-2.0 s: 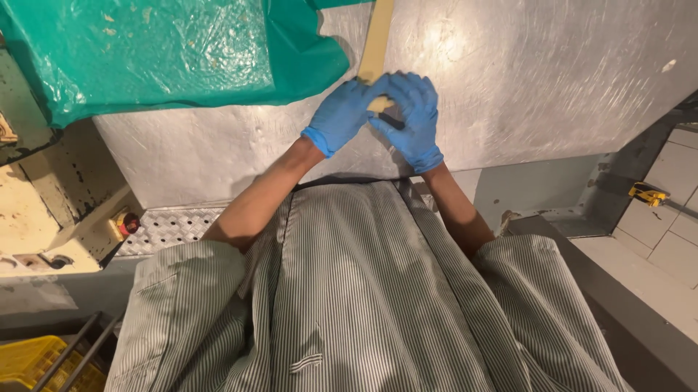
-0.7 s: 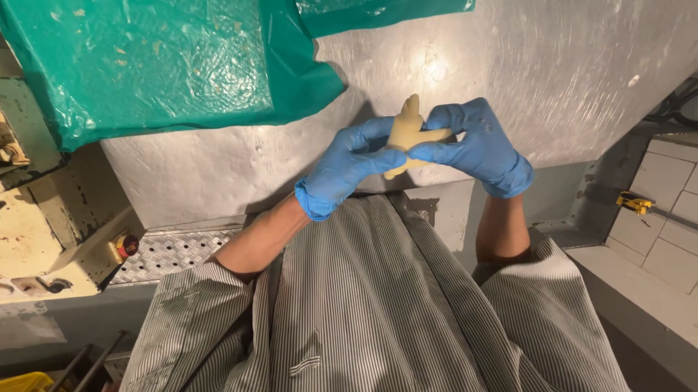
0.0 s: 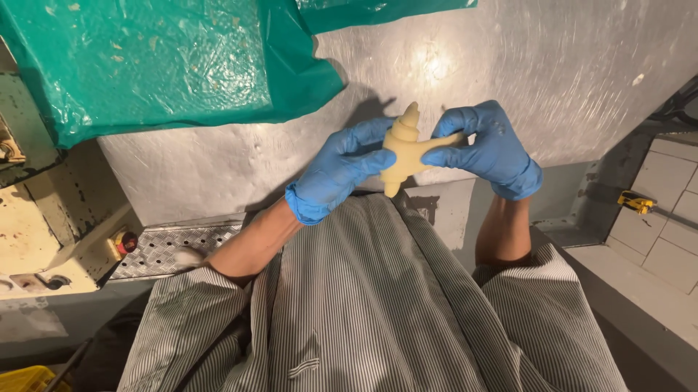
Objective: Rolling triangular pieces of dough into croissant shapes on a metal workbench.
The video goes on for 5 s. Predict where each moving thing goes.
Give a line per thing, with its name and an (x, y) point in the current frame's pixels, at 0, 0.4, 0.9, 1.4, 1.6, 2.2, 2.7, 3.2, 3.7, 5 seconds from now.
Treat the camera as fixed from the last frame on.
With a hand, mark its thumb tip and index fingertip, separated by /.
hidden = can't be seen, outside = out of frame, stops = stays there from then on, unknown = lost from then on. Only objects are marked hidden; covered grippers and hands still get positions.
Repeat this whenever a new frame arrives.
rolled croissant dough: (404, 149) (399, 147) (399, 143) (401, 141) (400, 146) (398, 147) (395, 135) (394, 135) (353, 124) hidden
left hand: (390, 161)/(399, 125) (394, 167)/(405, 128) (390, 158)/(398, 127) (385, 156)/(394, 124) (388, 159)/(398, 127) (390, 162)/(400, 125) (393, 160)/(395, 114) (395, 161)/(395, 117) (356, 152)/(358, 108) outside
right hand: (427, 163)/(435, 147) (420, 162)/(425, 143) (419, 161)/(427, 145) (424, 158)/(431, 143) (422, 160)/(431, 145) (422, 159)/(432, 145) (418, 157)/(426, 141) (416, 151)/(426, 137) (373, 118)/(377, 90) outside

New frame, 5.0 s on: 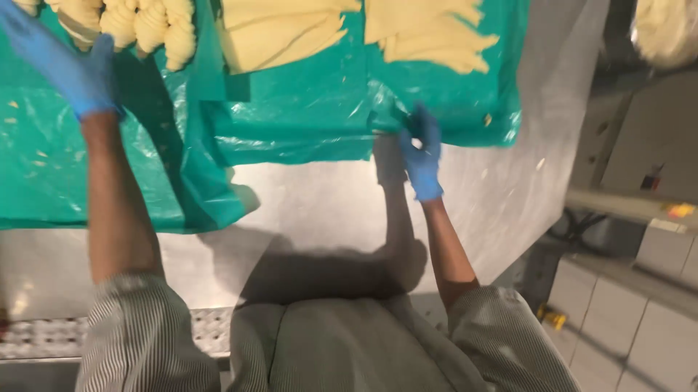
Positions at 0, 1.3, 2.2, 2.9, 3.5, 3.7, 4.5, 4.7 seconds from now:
flat dough triangle: (420, 15) (420, 15) (420, 15) (420, 15) outside outside (329, 251) (333, 276)
left hand: (113, 51)/(35, 16) (345, 224)/(337, 195) (343, 220)/(333, 193) (344, 216)/(334, 193) outside (386, 12)/outside (326, 247)/(331, 231) (331, 275)/(337, 256)
right hand: (400, 130)/(415, 102) (365, 33)/(361, 12) (423, 2)/outside outside outside (399, 25)/outside (339, 245)/(338, 239) (361, 240)/(336, 251)

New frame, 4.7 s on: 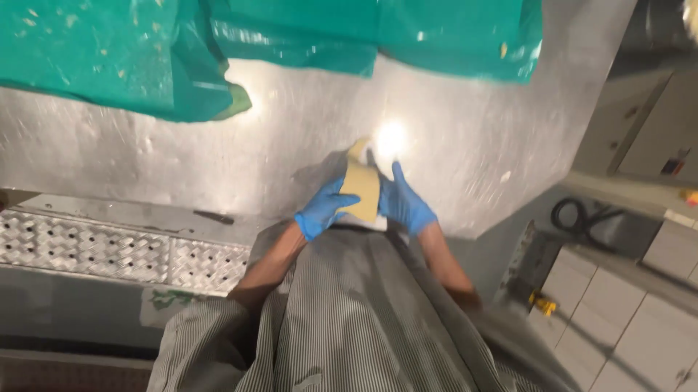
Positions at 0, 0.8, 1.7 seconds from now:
flat dough triangle: (361, 185) (363, 158) (386, 144)
left hand: (355, 193)/(364, 177) (367, 229)/(367, 198) (372, 229)/(381, 205)
right hand: (391, 164)/(363, 172) (362, 134)/(354, 135) (406, 51)/(399, 62)

